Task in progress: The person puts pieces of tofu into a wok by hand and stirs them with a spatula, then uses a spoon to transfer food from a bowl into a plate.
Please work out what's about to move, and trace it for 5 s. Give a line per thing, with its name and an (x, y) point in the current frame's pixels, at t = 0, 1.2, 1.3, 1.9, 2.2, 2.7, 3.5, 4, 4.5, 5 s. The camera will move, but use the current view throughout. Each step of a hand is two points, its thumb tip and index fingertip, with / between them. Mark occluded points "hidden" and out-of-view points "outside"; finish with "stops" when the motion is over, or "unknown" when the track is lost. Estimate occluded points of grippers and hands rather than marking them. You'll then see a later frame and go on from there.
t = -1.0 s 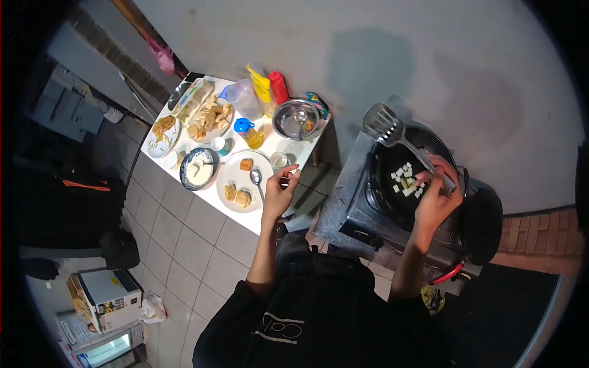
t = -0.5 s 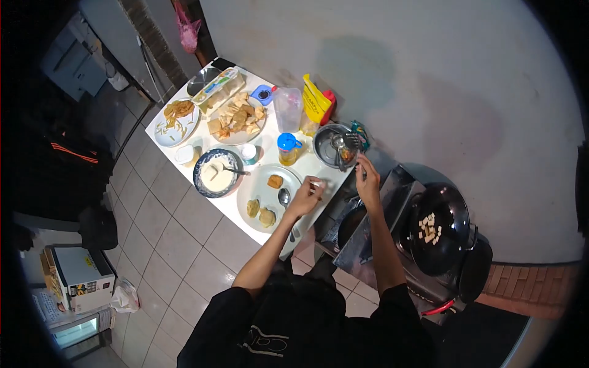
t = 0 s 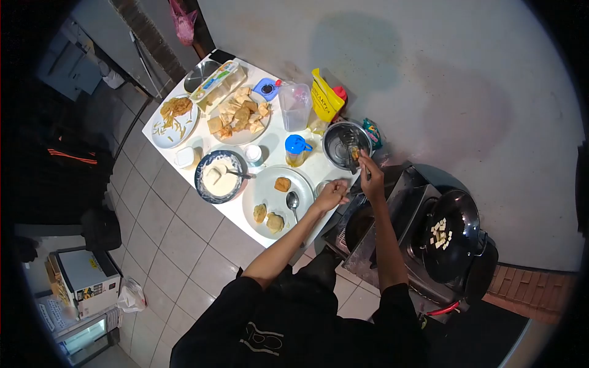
slotted metal spatula: (357, 149) (365, 154) (367, 155) (374, 155) (371, 153) (374, 156) (475, 248) (469, 271) (474, 255) (477, 255)
left hand: (346, 181)/(347, 182) (349, 160)/(350, 161) (347, 159)/(348, 160) (337, 160)/(337, 162) (334, 165)/(336, 165) (336, 168)/(337, 171) (354, 175)/(350, 171) (425, 226)/(418, 221) (431, 226)/(423, 220) (427, 225)/(418, 221)
right hand: (362, 162)/(361, 155) (371, 184)/(377, 168) (371, 185)/(377, 168) (376, 180)/(381, 173) (370, 179)/(374, 171) (373, 184)/(378, 175) (478, 288)/(477, 278) (483, 275)/(479, 275) (485, 245)/(481, 248) (475, 267)/(477, 262)

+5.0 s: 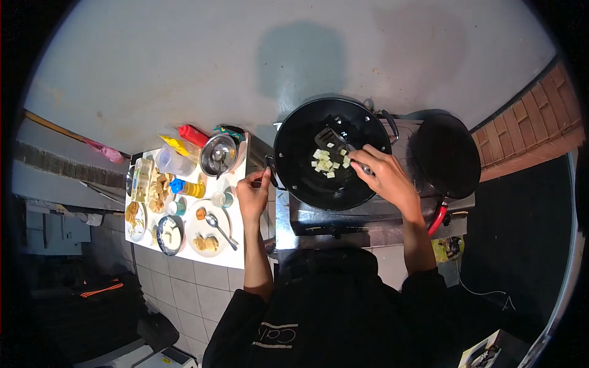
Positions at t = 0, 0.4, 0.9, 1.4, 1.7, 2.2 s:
slotted metal spatula: (344, 147) (357, 143) (357, 145) (363, 151) (334, 149) (343, 164)
right hand: (357, 162)/(356, 154) (371, 165)/(369, 156) (370, 165)/(370, 155) (370, 146)/(374, 147) (349, 160)/(350, 154) (365, 161)/(364, 164)

